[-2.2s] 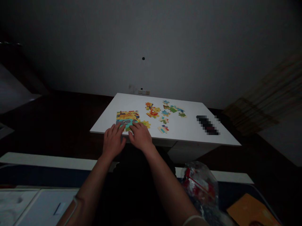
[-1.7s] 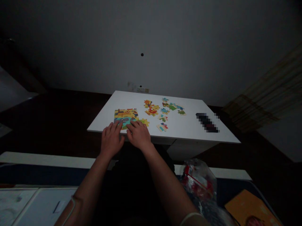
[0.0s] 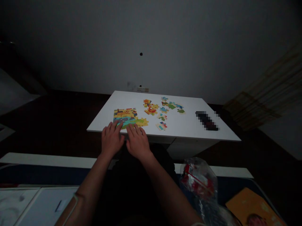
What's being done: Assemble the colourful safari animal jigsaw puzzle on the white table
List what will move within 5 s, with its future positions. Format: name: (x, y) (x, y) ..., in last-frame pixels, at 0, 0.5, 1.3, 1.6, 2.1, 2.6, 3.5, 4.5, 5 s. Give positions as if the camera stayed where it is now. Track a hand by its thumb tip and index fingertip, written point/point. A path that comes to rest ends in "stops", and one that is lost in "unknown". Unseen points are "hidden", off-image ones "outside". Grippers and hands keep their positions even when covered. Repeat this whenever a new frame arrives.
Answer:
cream puzzle piece with teal and red stripes: (162, 126) (162, 126) (168, 126) (176, 125) (176, 125) (176, 125) (176, 125) (177, 124) hidden
left hand: (123, 135)/(123, 123) (124, 134)/(123, 122) (135, 118)/(130, 111) (135, 118)/(131, 111) (136, 118)/(133, 111) (136, 118)/(133, 110) (125, 115)/(128, 114) unknown
right hand: (129, 140)/(127, 127) (139, 144)/(136, 133) (168, 138)/(166, 131) (174, 136)/(174, 129) (174, 136)/(174, 129) (174, 136)/(174, 129) (175, 136)/(173, 129) (176, 135)/(173, 127) (170, 112)/(169, 111)

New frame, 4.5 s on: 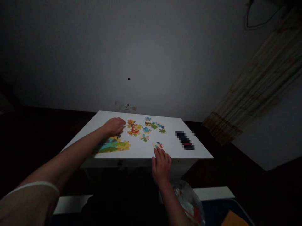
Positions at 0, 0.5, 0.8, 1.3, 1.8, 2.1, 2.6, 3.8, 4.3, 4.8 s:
blue and yellow elephant puzzle piece: (147, 131) (147, 131) (147, 131) (144, 129) (133, 128) (126, 127) (126, 132) (125, 131) (127, 131) hidden
right hand: (156, 159)/(153, 150) (152, 134)/(151, 132) (145, 132)/(149, 131) (145, 130)/(145, 125) unknown

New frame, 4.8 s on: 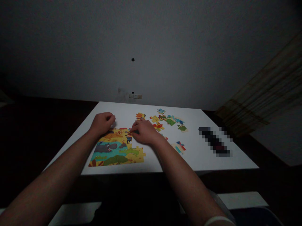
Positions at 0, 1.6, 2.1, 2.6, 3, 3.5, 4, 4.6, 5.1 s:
blue elephant puzzle piece with cream edge: (179, 122) hidden (180, 123) (157, 125) (135, 127) stops
left hand: (114, 118)/(114, 122) (123, 132)/(122, 125) (121, 135)/(121, 130) (122, 130)/(118, 130) (120, 129)/(118, 130) (127, 133)/(132, 124) (130, 137)/(134, 128) (130, 137)/(135, 129) (130, 134)/(134, 129)

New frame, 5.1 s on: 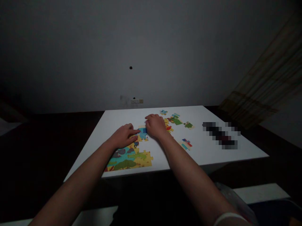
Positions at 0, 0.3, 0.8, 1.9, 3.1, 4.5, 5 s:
light blue patterned puzzle piece: (163, 112) (163, 112) (162, 114) (150, 131) (150, 133) hidden (151, 136)
left hand: (138, 137)/(141, 132) (137, 137)/(141, 133) (136, 137)/(139, 133) (136, 137)/(138, 132) (136, 137)/(139, 132) (136, 136)/(139, 132) (133, 134)/(134, 132)
right hand: (148, 121)/(147, 119) (153, 123)/(151, 122) (161, 116)/(162, 113) (150, 129)/(150, 128) (151, 132)/(148, 129) (148, 137)/(145, 137) (151, 124)/(148, 123)

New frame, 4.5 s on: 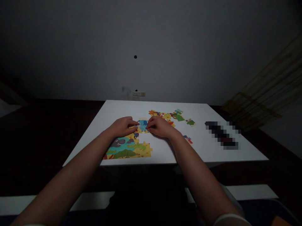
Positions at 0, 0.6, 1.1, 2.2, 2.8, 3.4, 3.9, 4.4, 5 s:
teal, cream and green puzzle piece: (178, 112) (178, 112) (178, 111) (173, 108) (162, 114) (153, 120) (150, 121) stops
left hand: (137, 128)/(140, 124) (134, 125)/(135, 124) (118, 113)/(118, 114) (119, 113)/(119, 115) stops
right hand: (149, 130)/(146, 129) (153, 118)/(150, 116) (180, 107)/(183, 108) (176, 108)/(176, 101) (166, 113)/(164, 109) (157, 118)/(152, 114) (154, 120)/(149, 119) (154, 123)/(149, 122) (174, 113)/(170, 113)

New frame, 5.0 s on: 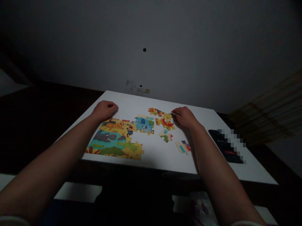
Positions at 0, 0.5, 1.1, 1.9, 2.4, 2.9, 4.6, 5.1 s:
green foliage puzzle piece: (180, 121) (180, 121) (180, 121) (180, 121) (180, 119) hidden (183, 131) (183, 131)
right hand: (176, 115)/(172, 114) (173, 133)/(167, 126) (171, 137)/(165, 127) (183, 119)/(181, 120) (188, 115)/(185, 112) unknown

